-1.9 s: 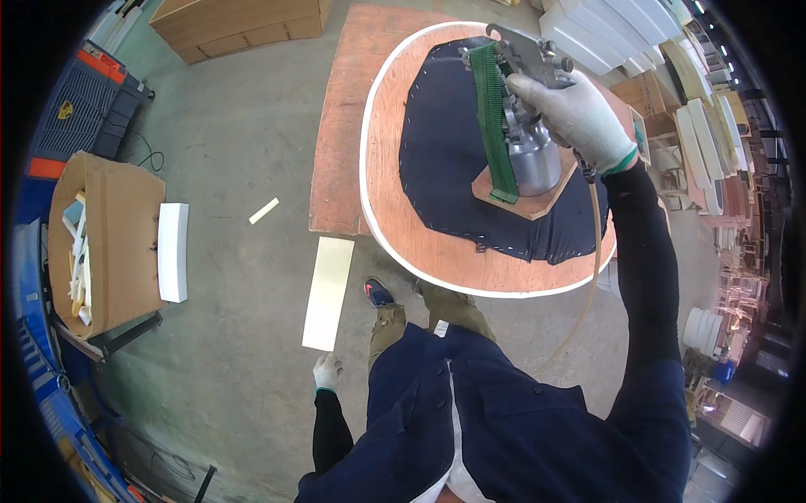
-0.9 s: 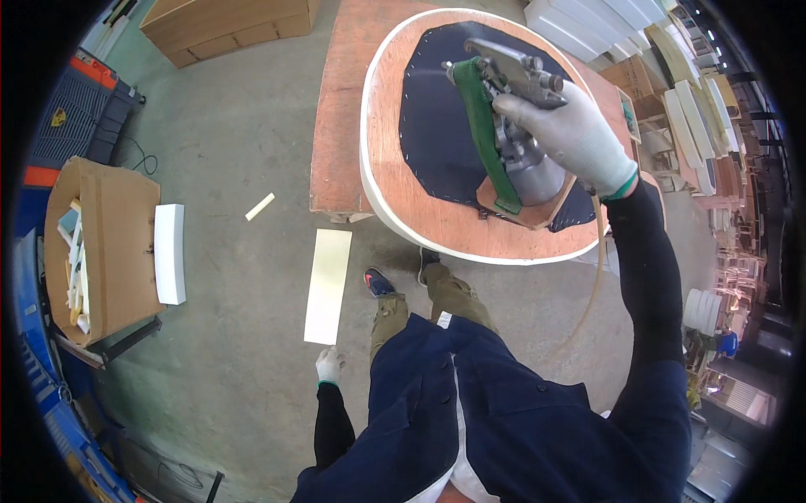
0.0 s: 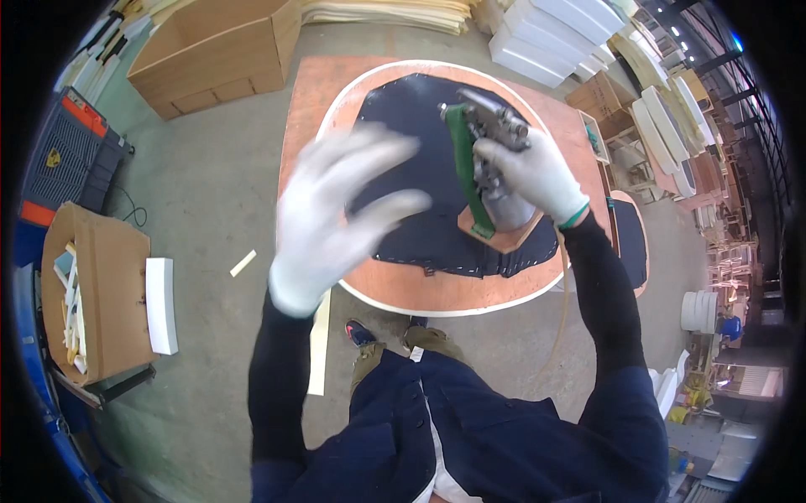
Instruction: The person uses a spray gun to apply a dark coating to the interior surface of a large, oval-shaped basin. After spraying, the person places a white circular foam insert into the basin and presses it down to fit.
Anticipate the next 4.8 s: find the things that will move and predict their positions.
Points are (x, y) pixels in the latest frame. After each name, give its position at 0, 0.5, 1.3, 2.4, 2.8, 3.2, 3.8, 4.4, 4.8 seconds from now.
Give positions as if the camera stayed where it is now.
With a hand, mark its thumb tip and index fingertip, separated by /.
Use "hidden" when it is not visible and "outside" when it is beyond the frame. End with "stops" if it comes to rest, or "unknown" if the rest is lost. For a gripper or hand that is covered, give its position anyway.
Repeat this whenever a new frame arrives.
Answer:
metal spray gun with green strap: (491, 166) (556, 218) (548, 100) (574, 111) (585, 122) (595, 135) (611, 162) (621, 195) (626, 221)
left hand: (395, 201)/(386, 164) (571, 185)/(585, 170) (344, 424)/(336, 423) (354, 433)/(348, 433) (353, 430)/(346, 431) (350, 428)/(342, 428) (348, 419)/(341, 418) (344, 411)/(337, 410) (342, 406)/(335, 405)
right hand: (482, 146)/(482, 137) (544, 194)/(541, 178) (544, 71)/(547, 83) (570, 84)/(576, 96) (583, 95)/(589, 108) (594, 109)/(601, 123) (611, 137)/(617, 151) (624, 174)/(625, 183) (631, 202)/(628, 212)

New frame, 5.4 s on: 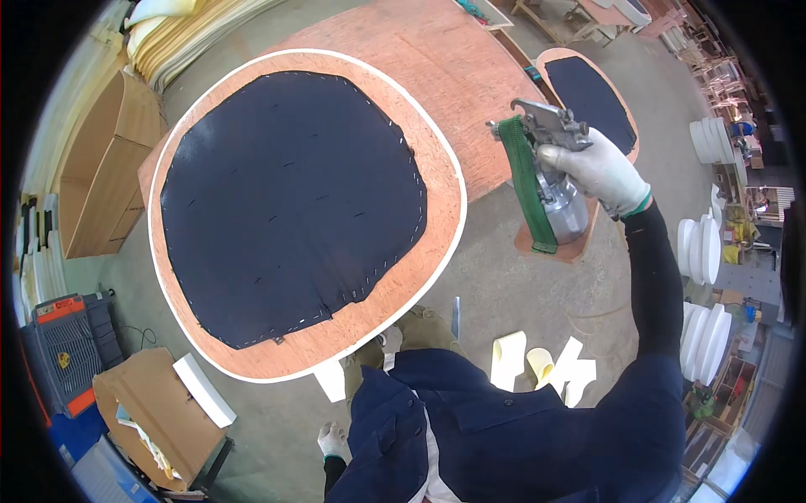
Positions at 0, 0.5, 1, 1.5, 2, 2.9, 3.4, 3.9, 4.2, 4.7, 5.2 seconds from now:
metal spray gun with green strap: (549, 179) (484, 88) (423, 37) (359, 28) (460, 61) (546, 270) (532, 219) (528, 193) (533, 214) (543, 255) (538, 301)
left hand: (334, 422)/(332, 420) (348, 428)/(345, 427) (360, 433)/(358, 432) (368, 436)/(367, 434) (358, 429)/(355, 427) (342, 420)/(342, 421) (412, 441)/(413, 442) (430, 444)/(427, 441) (428, 443)/(426, 441) (422, 443)/(421, 441) (418, 444)/(419, 443)
right hand: (544, 147)/(540, 148) (473, 57)/(482, 70) (398, 6)/(420, 18) outside/(353, 6) (440, 28)/(457, 40) (554, 261)/(551, 235) (535, 218)/(534, 207) (527, 190)/(525, 177) (533, 211)/(532, 198) (543, 254)/(543, 240) (539, 302)/(539, 288)

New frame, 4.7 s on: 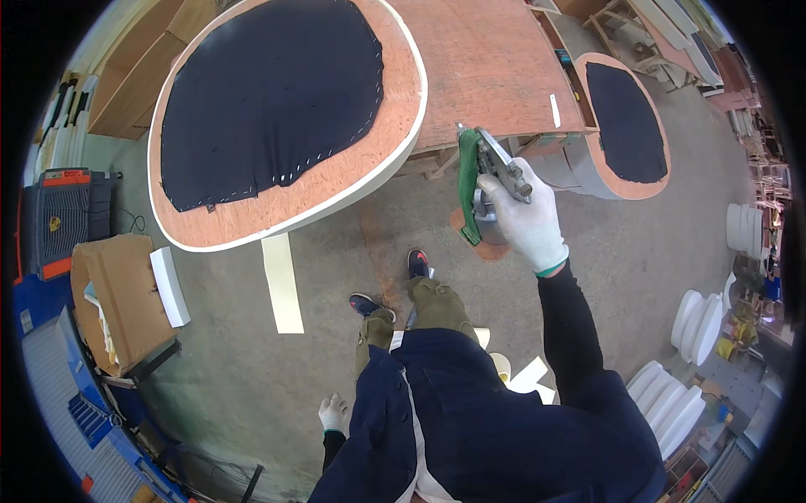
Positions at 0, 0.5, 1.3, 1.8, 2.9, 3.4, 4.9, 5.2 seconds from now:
metal spray gun with green strap: (486, 185) (467, 237) (395, 298) (327, 319) (348, 320) (424, 295) (419, 163) (431, 221)
left hand: (336, 394)/(336, 392) (332, 395)/(334, 394) (327, 399)/(328, 397) (327, 405)/(329, 401) (316, 396)/(319, 395) (312, 391)/(315, 390) (290, 363)/(289, 368) (286, 355)/(286, 359)
right hand: (486, 182)/(492, 170) (466, 236)/(473, 222) (393, 303)/(400, 287) (328, 326)/(335, 311) (347, 322)/(355, 309) (425, 287)/(431, 277) (415, 151)/(426, 132) (441, 203)/(451, 180)

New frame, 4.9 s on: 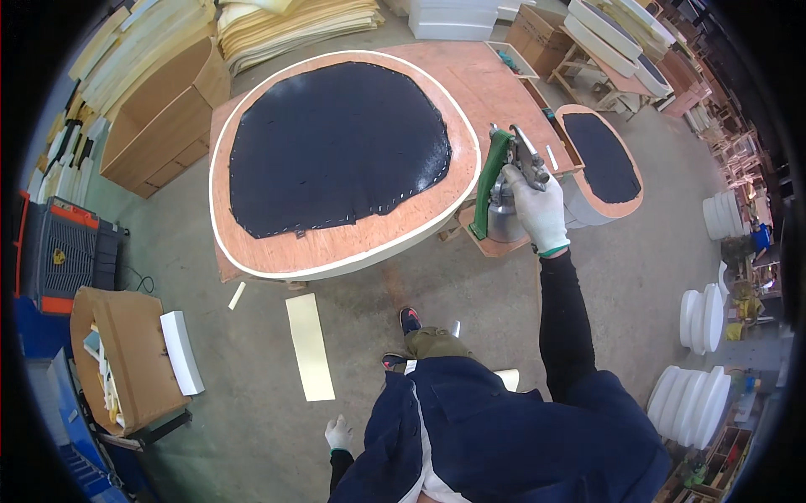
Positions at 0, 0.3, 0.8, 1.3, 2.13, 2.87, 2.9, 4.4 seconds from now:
metal spray gun with green strap: (509, 182) (517, 222) (484, 321) (427, 380) (337, 378) (234, 373) (232, 372) (178, 278)
left hand: (340, 416)/(339, 422) (335, 408)/(336, 413) (284, 408)/(287, 410) (243, 375)/(245, 372) (215, 360)/(218, 360) (194, 331)/(197, 330) stops
right hand: (509, 174)/(510, 163) (524, 207)/(525, 195) (491, 312)/(498, 296) (433, 375)/(445, 362) (341, 379)/(350, 376) (231, 378)/(244, 371) (228, 377)/(241, 370) (176, 282)/(184, 270)

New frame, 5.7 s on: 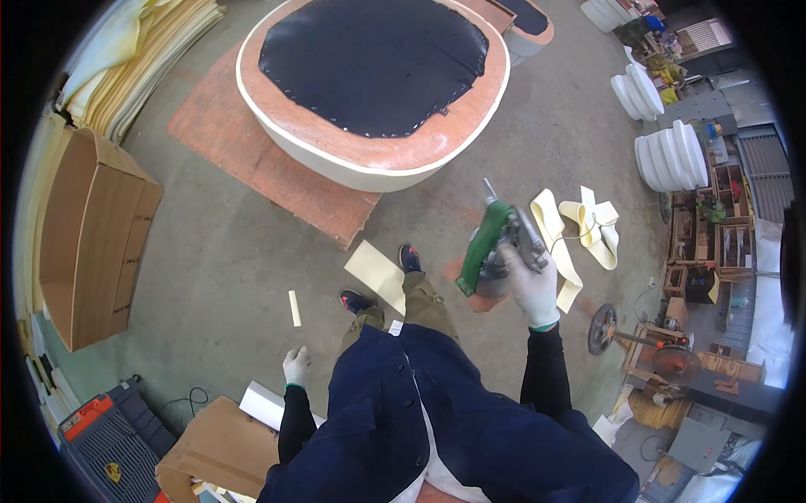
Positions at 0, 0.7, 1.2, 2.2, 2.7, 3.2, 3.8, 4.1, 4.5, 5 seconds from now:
metal spray gun with green strap: (500, 249) (484, 171) (403, 100) outside outside outside outside outside outside (350, 28)
left hand: (304, 348)/(303, 347) (330, 326)/(331, 328) (331, 339)/(334, 340) (322, 331)/(324, 334) (318, 330)/(320, 333) (316, 331)/(316, 334) (313, 328)/(315, 331) (315, 332)/(316, 335) (314, 332)/(316, 334) (303, 338)/(306, 342)
right hand: (506, 245)/(509, 233) (498, 174)/(489, 156) (399, 87)/(387, 68) outside outside outside outside outside outside (345, 10)/(347, 10)

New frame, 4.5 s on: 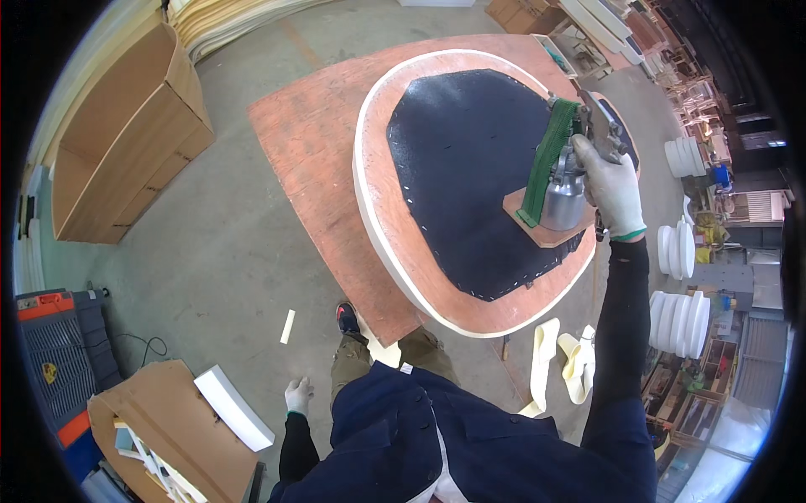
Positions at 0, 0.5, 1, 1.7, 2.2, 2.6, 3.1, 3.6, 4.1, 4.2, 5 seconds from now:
metal spray gun with green strap: (562, 166) (524, 215) (515, 267) (529, 370) (551, 379) (557, 374) (553, 416) (557, 427) (555, 416) (557, 413) (546, 424)
left hand: (306, 378)/(305, 378) (293, 378)/(293, 381) (300, 388)/(301, 390) (315, 405)/(315, 407) (323, 411)/(324, 412) (322, 408)/(321, 406) (331, 419)/(329, 416) (335, 417)/(330, 413) (339, 415)/(336, 412) stops
right hand: (578, 143)/(572, 146) (535, 195)/(532, 183) (527, 256)/(523, 229) (537, 371)/(534, 343) (559, 384)/(562, 355) (566, 377)/(568, 350) (558, 419)/(562, 404) (561, 432)/(564, 421) (558, 424)/(562, 412) (559, 419)/(563, 406) (550, 429)/(553, 417)

